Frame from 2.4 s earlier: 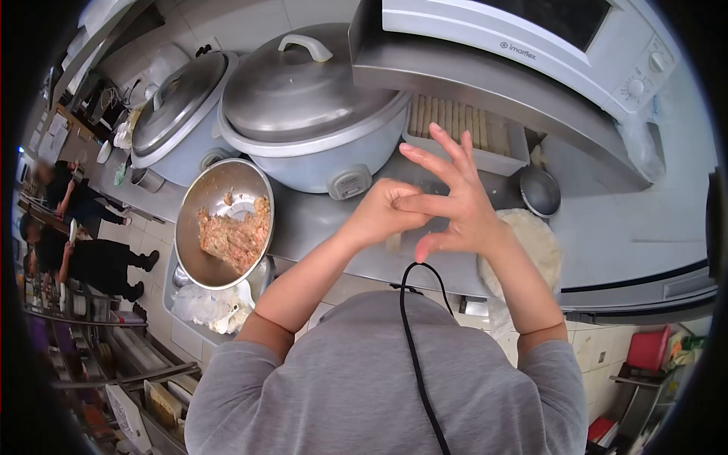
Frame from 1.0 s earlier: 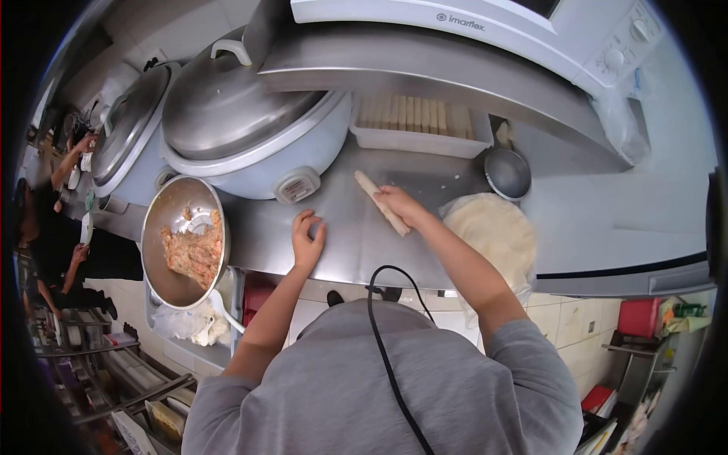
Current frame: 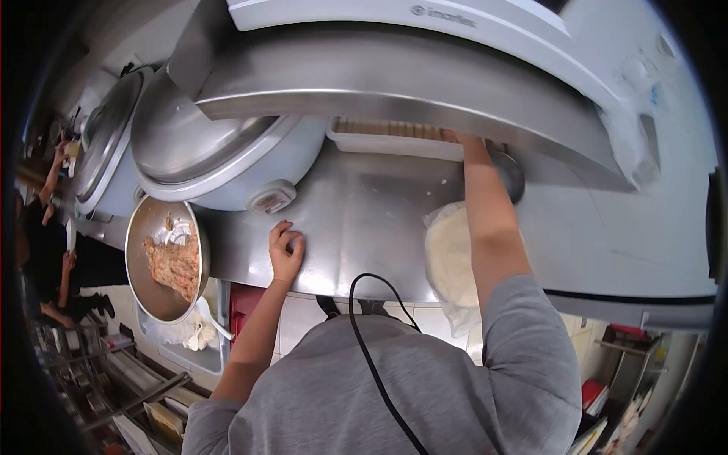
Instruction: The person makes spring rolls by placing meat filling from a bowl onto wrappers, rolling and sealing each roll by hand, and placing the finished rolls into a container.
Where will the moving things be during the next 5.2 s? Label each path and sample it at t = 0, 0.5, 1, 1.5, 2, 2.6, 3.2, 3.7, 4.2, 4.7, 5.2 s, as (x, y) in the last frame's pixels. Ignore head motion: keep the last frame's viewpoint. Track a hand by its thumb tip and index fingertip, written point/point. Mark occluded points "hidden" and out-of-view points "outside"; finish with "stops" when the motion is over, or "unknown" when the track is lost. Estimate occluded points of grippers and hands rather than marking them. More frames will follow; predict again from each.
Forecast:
thin spring roll wrapper: (457, 250) (473, 262) (385, 255) (309, 237) (338, 222) (341, 232) stops
left hand: (300, 238)/(298, 236) (302, 230)/(300, 227) (379, 239)/(388, 191) (298, 210)/(302, 204) (298, 259)/(309, 250) (172, 308)/(164, 300) (145, 304)/(140, 299) stops
right hand: (433, 106)/(438, 104) (477, 244)/(487, 234) (439, 227)/(426, 220) (378, 216)/(375, 206) (385, 255)/(380, 251) (206, 268)/(201, 267) (176, 294)/(174, 295) (179, 297)/(176, 294) (195, 299)/(192, 289) (197, 296)/(197, 293) (189, 300)/(196, 298)

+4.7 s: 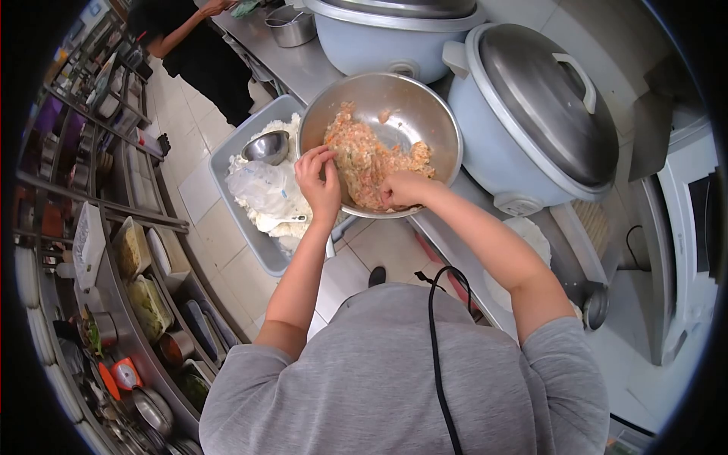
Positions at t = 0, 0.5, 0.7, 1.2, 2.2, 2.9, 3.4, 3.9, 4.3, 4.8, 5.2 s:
portion of meat filling: (387, 199) (391, 199) (410, 195) (522, 264) (511, 275) (504, 266) (499, 261) (496, 257) (499, 256) (504, 259) (510, 267)
left hand: (330, 160)/(334, 155) (330, 161)/(334, 157) (330, 161)/(333, 156) (502, 233)/(510, 223) (507, 278)/(521, 268) (502, 266)/(506, 262) (496, 264)/(506, 255) (492, 257)/(499, 250) (492, 252)/(498, 247) (504, 262)/(505, 257) (512, 270)/(514, 264)
right hand: (386, 207)/(382, 203) (390, 208)/(389, 209) (411, 200)/(407, 201) (535, 257)/(533, 253) (505, 280)/(513, 268) (502, 271)/(506, 263) (497, 266)/(503, 255) (495, 263)/(500, 253) (498, 261)/(503, 252) (500, 264)/(504, 257) (509, 273)/(513, 266)

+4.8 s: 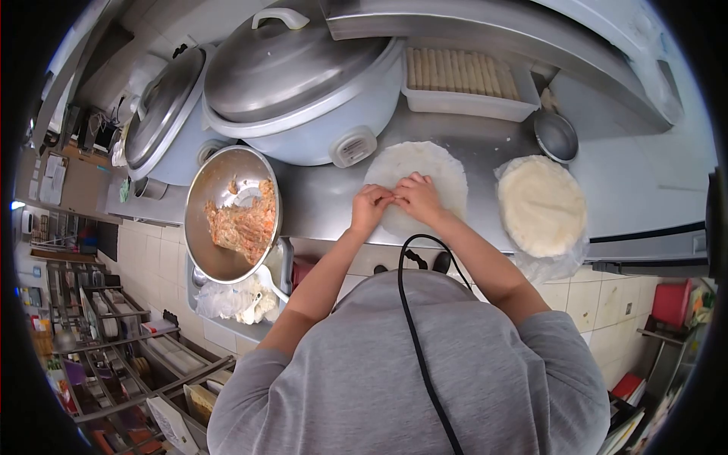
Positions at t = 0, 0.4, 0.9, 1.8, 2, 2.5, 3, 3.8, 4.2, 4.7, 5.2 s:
portion of meat filling: (394, 197) (406, 197) (417, 196) (419, 195) (421, 195) (424, 194) (425, 194) (421, 195) (418, 194) (425, 195) (425, 194)
left hand: (392, 200)/(389, 196) (406, 199)/(403, 193) (413, 198)/(412, 192) (434, 195)/(431, 190) (438, 194)/(435, 188) (448, 193)/(447, 187) (452, 196)/(454, 186) (388, 206)/(388, 178) (412, 201)/(410, 190) (430, 194)/(428, 190) (387, 193)/(386, 191)
right hand: (396, 203)/(395, 194) (412, 201)/(410, 192) (427, 201)/(427, 192) (440, 197)/(437, 191) (444, 196)/(444, 190) (456, 195)/(457, 190) (463, 198)/(461, 187) (398, 208)/(394, 191) (412, 203)/(413, 192) (433, 199)/(432, 191) (456, 230)/(454, 222)

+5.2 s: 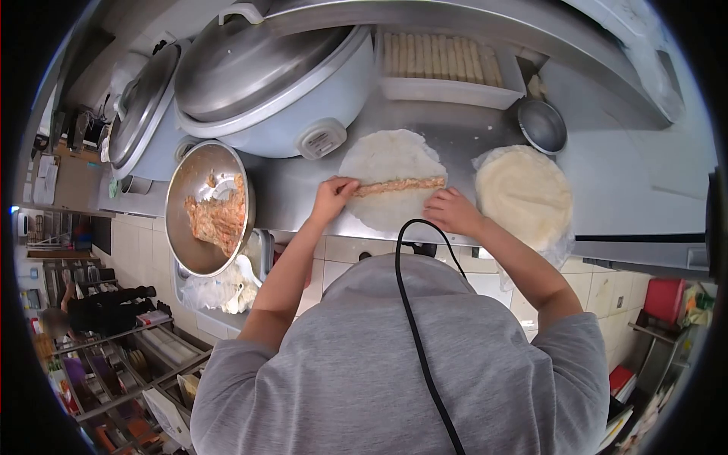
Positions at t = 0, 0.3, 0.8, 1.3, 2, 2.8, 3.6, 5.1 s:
thin spring roll wrapper: (394, 182) (388, 166) (389, 167) (386, 170) (398, 169) (395, 176) (394, 175) (389, 172)
left hand: (357, 185)/(357, 183) (360, 183)/(355, 186) (379, 195)/(382, 184) (354, 198)/(349, 190) (383, 169)/(376, 161) (406, 166)/(393, 153) (393, 181)/(391, 159) (390, 211)/(393, 190)
right hand: (430, 223)/(427, 215) (417, 165)/(420, 161) (425, 177)/(427, 153) (419, 191)/(420, 183) (363, 208)/(359, 195) unknown

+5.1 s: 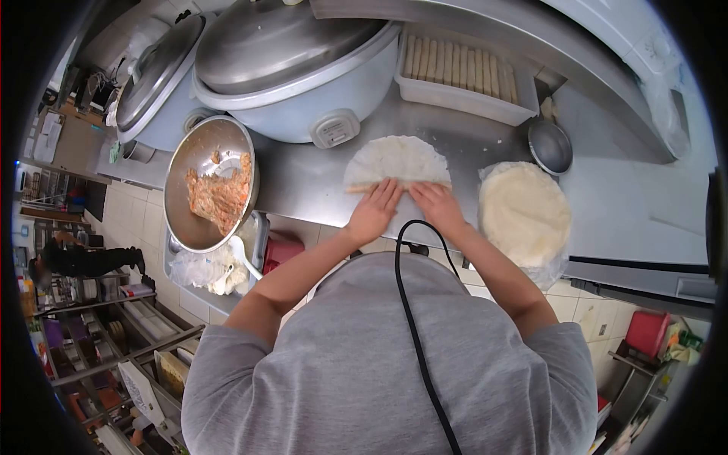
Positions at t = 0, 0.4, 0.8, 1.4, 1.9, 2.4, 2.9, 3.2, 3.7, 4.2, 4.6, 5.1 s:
thin spring roll wrapper: (397, 171) (397, 166) (397, 157) (398, 188) (397, 190) (389, 191) (384, 191) (384, 190) (390, 192) (392, 185) (391, 178) (389, 208)
left hand: (394, 209)/(400, 188) (358, 179)/(359, 162) (396, 184)/(396, 158) (388, 199)/(391, 186) (386, 203)/(391, 187) (369, 199)/(371, 186) (365, 197)/(366, 188) (364, 198)/(366, 187) (366, 198)/(367, 187) (382, 195)/(386, 173) (383, 190)/(392, 176) (384, 214)/(391, 203)
right hand: (422, 203)/(413, 190) (436, 181)/(435, 160) (418, 172)/(410, 155) (434, 194)/(439, 177) (536, 145)/(543, 154) (415, 217)/(398, 183) unknown

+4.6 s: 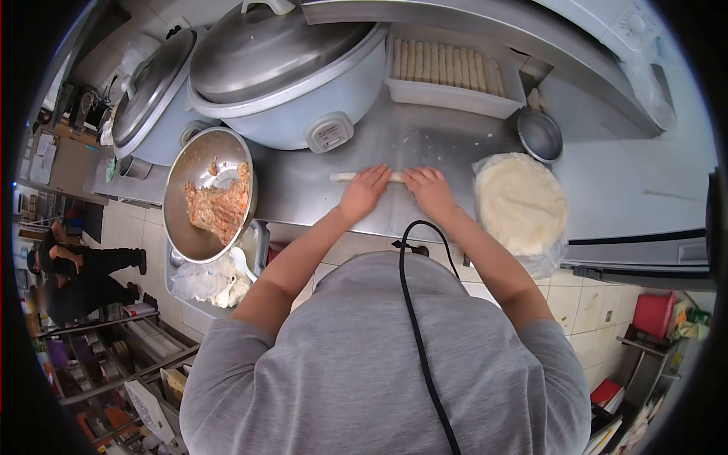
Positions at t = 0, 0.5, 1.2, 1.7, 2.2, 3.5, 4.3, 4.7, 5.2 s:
thin spring roll wrapper: (387, 177) (387, 207) (407, 168) (379, 168) (368, 160) (340, 125) (368, 157) (360, 159) (354, 159)
left hand: (380, 189)/(388, 175) (383, 213)/(389, 202) (427, 173)/(426, 165) (414, 148)/(419, 143) (403, 156)/(396, 158) (221, 102)/(249, 118) (397, 141)/(397, 144) (393, 149)/(389, 157) (392, 148)/(373, 160)
right hand: (415, 188)/(406, 178) (414, 215)/(406, 205) (413, 160)/(408, 147) (386, 158)/(396, 139) (370, 203)/(375, 146) (407, 150)/(394, 114) (372, 130)/(369, 123) (359, 182)/(364, 147) (358, 198)/(360, 141)

